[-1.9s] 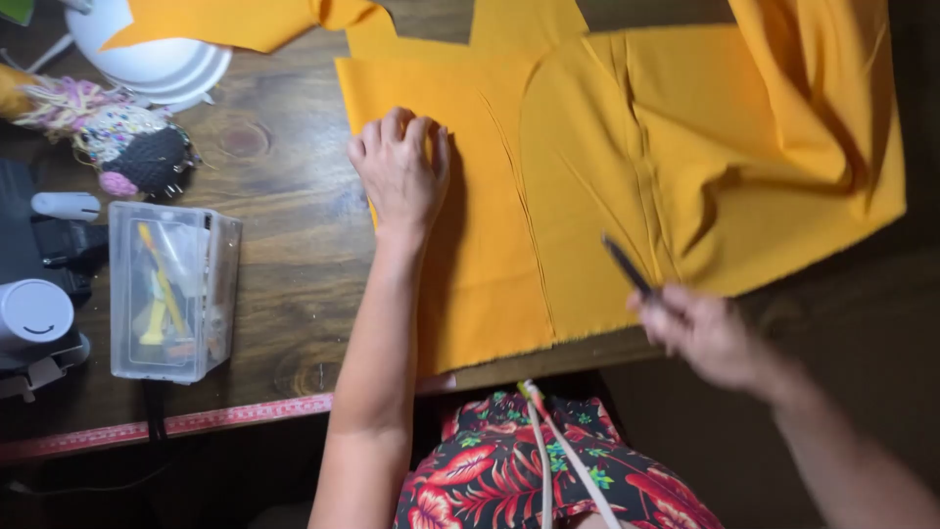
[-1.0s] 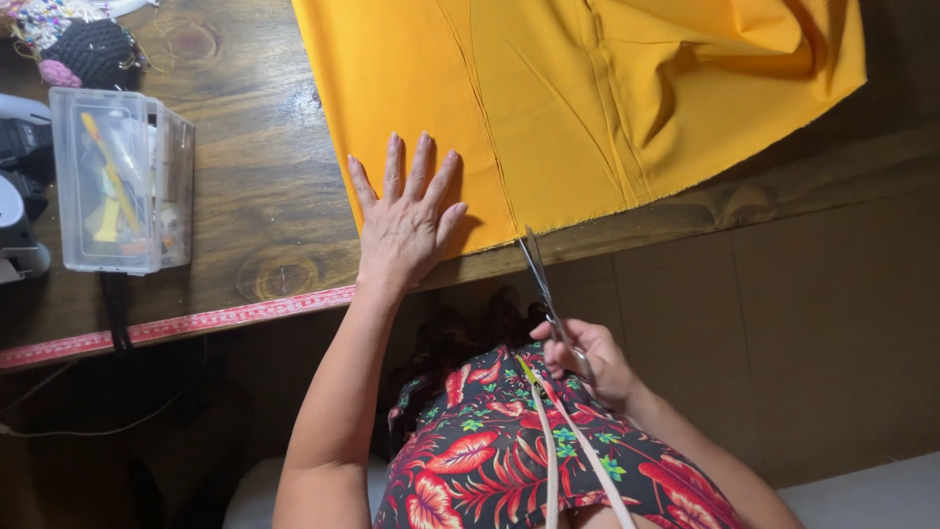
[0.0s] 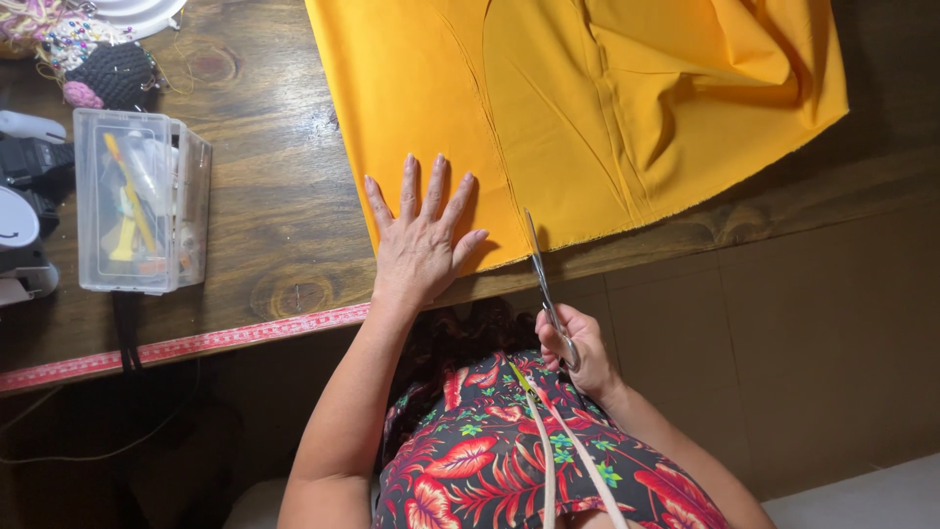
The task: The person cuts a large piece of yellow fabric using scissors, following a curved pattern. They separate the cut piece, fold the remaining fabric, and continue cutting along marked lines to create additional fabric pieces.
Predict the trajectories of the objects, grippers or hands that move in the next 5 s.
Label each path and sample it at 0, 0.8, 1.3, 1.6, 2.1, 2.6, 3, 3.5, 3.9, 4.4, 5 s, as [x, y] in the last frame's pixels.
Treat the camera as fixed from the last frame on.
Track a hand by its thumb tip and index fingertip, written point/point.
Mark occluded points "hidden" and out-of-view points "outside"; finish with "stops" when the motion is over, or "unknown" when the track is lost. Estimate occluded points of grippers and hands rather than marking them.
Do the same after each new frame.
metal scissors: [548, 298] [542, 270] [533, 245] [532, 230] [524, 208] [521, 187] [517, 173] [514, 146] [509, 131] [508, 129] [506, 117]
left hand: [487, 232]/[471, 179] [486, 233]/[465, 175] [484, 231]/[458, 169] [484, 231]/[457, 168] [483, 231]/[456, 166] [486, 232]/[458, 165] [487, 229]/[461, 165] [486, 229]/[461, 164] stops
right hand: [541, 326]/[537, 329] [520, 296]/[534, 310] [513, 267]/[525, 285] [516, 250]/[522, 268] [510, 228]/[521, 248] [503, 210]/[516, 231] [495, 204]/[513, 221] [494, 174]/[515, 192] [491, 156]/[510, 177] [491, 153]/[510, 176] [489, 146]/[511, 164]

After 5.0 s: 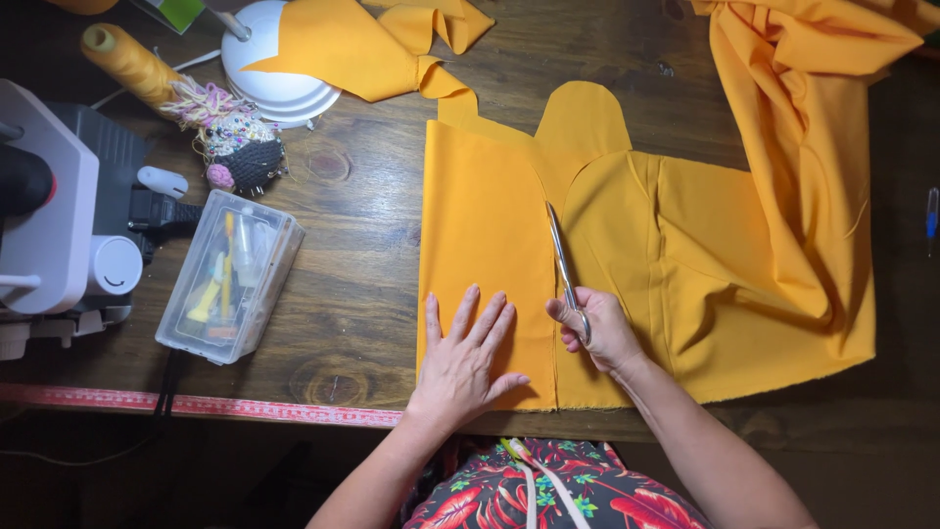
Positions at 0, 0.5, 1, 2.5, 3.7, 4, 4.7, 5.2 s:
metal scissors: [566, 276] [561, 262] [565, 260] [573, 215] [570, 190] [568, 183] [559, 181] [560, 192]
left hand: [530, 379]/[512, 309] [512, 214]/[475, 175] [516, 217]/[487, 175] [514, 213]/[482, 171] [520, 211]/[479, 167] [520, 210]/[479, 166] [442, 156]/[407, 124] [444, 180]/[448, 161]
right hand: [545, 298]/[558, 315] [545, 277]/[552, 298] [545, 285]/[559, 300] [568, 250]/[584, 253] [575, 228]/[587, 224] [577, 220]/[586, 215] [567, 223]/[580, 211] [573, 235]/[583, 218]

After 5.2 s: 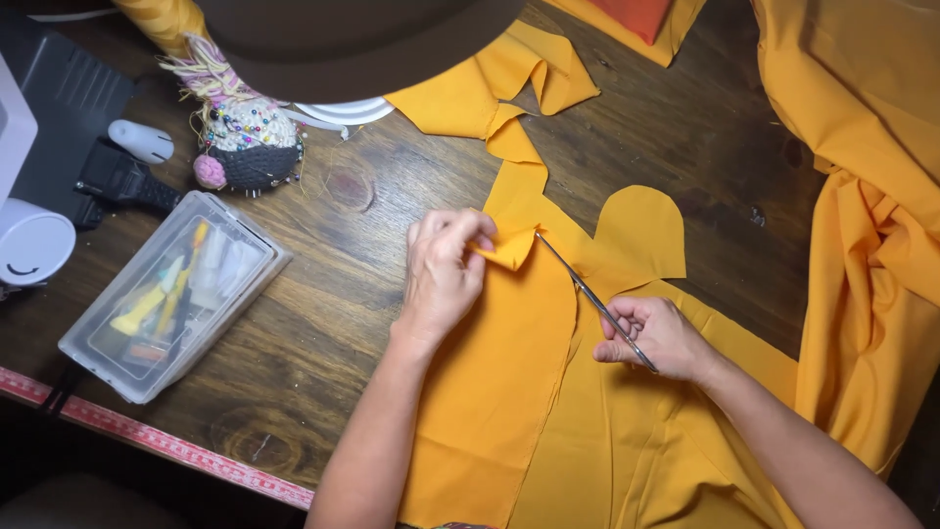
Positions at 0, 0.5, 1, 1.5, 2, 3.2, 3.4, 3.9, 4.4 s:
metal scissors: [596, 303] [595, 297] [602, 294] [597, 280] [596, 263] [568, 236] [563, 232] [545, 225] [561, 218]
left hand: [477, 255]/[491, 242] [468, 226]/[448, 169] [541, 278]/[486, 224] [554, 288]/[481, 224] stops
right hand: [592, 359]/[609, 340] [593, 355]/[609, 337] [602, 342]/[611, 330] [603, 334]/[608, 314] [611, 319]/[615, 300] [587, 290]/[591, 265] [583, 286]/[588, 261] [561, 275]/[571, 250] [570, 277]/[585, 245]

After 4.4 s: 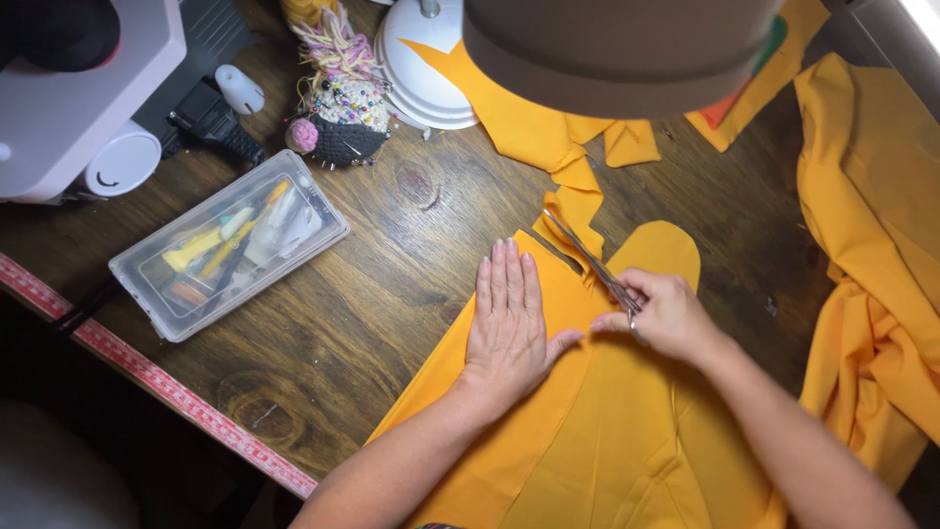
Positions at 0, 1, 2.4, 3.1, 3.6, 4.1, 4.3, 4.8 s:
metal scissors: [599, 270] [655, 345] outside outside outside outside outside outside
large yellow fabric: [734, 433] [734, 433] [734, 433] outside outside stops
folded yellow fabric piece with curved edge: [489, 388] [499, 426] [423, 397] [427, 394] [416, 399] stops
left hand: [588, 340]/[527, 260] [551, 330]/[549, 344] outside/[503, 528] outside outside outside stops
right hand: [596, 328]/[615, 301] [589, 334]/[611, 341] outside outside outside outside outside outside

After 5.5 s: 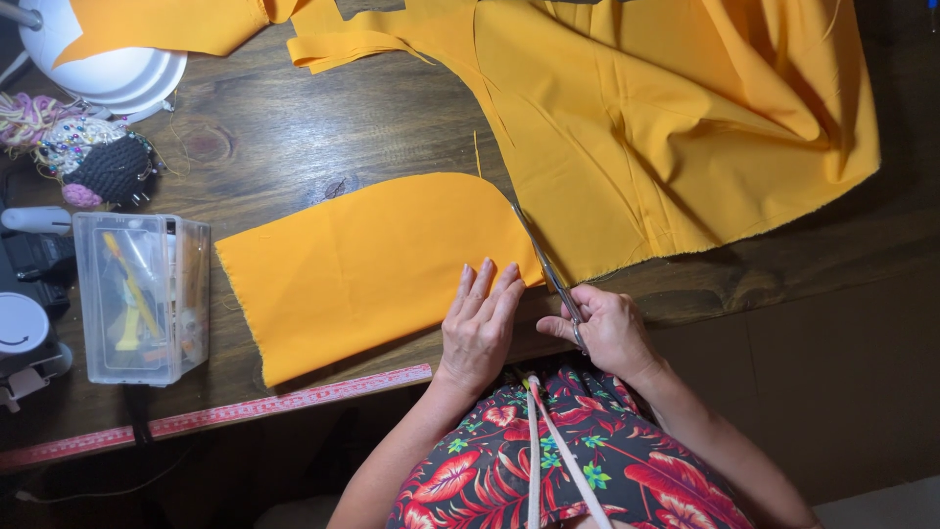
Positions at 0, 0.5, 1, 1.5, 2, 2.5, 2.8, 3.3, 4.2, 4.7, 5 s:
metal scissors: [554, 281] [597, 245] [592, 197] [591, 192] [592, 188] [545, 179] [505, 142] [511, 130] [592, 196] [649, 239] [764, 235]
folded yellow fabric piece with curved edge: [374, 273] [374, 273] [374, 273] [374, 273] [374, 273] [374, 273] [374, 273] [374, 273] [374, 273] [387, 281] [378, 238]
yellow fabric scrap with rounded tab: [429, 29] [429, 29] [429, 29] [429, 29] outside outside outside [359, 403] hidden hidden hidden
thin yellow fabric sliver: [477, 153] [477, 153] [490, 181] [406, 149] [317, 114] [222, 77] stops
left hand: [512, 291]/[522, 283] [511, 302]/[519, 294] [505, 200]/[475, 181] [275, 77]/[254, 54] [296, 10]/[290, 20] [33, 331]/outside outside/[50, 519] [361, 382]/[347, 383] [349, 440]/[350, 449] [452, 359]/[454, 303] [368, 313]/[421, 283]
right hand: [539, 322]/[567, 321] [577, 297]/[597, 287] [581, 254]/[603, 227] [582, 244]/[604, 227] [581, 238]/[604, 222] [542, 237]/[561, 208] [511, 204]/[523, 169] [510, 175]/[526, 159] [586, 251]/[594, 224] [640, 292]/[661, 265] [736, 280]/[761, 260]

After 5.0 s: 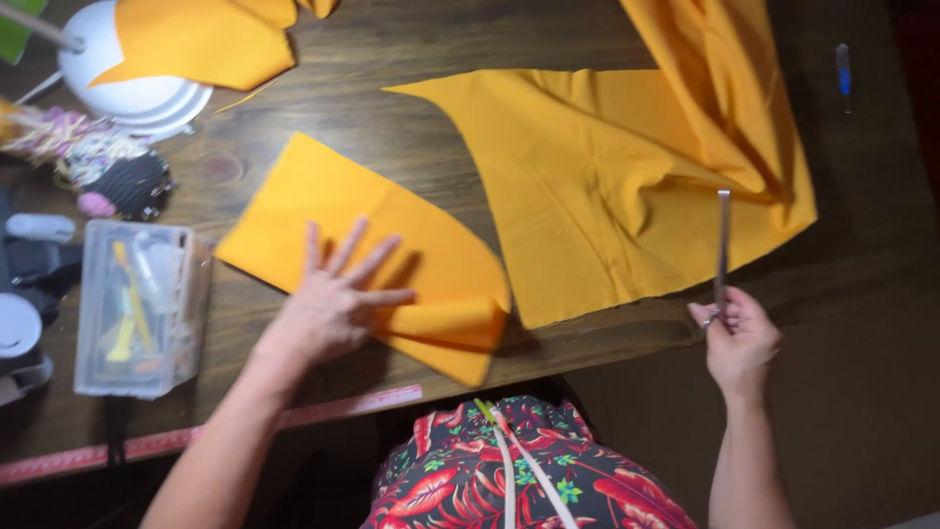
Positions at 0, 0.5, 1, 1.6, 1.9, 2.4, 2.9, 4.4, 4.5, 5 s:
metal scissors: [721, 264] [845, 237] [836, 246] stops
large yellow fabric: [646, 169] [659, 161] [622, 178] [662, 66] [608, 131] [640, 87] outside [642, 133] stops
folded yellow fabric piece with curved edge: [374, 253] [359, 232] [359, 232] [359, 232] [359, 232] [359, 232] [359, 232] [251, 344] [259, 329] [446, 230]
left hand: [359, 325]/[414, 296] [599, 303]/[594, 233] [544, 311]/[563, 265] [466, 269]/[459, 259] [332, 294]/[343, 287] [328, 169]/[323, 174] [342, 110]/[353, 103] [247, 362]/[174, 331] [257, 383]/[134, 329] [394, 233]/[344, 208]
right hand: [699, 306]/[720, 287] [831, 268]/[832, 265] [767, 136]/[787, 134] outside [833, 161]/[883, 118] outside outside [549, 287]/[546, 207] [531, 295]/[528, 218] [512, 226]/[513, 202]

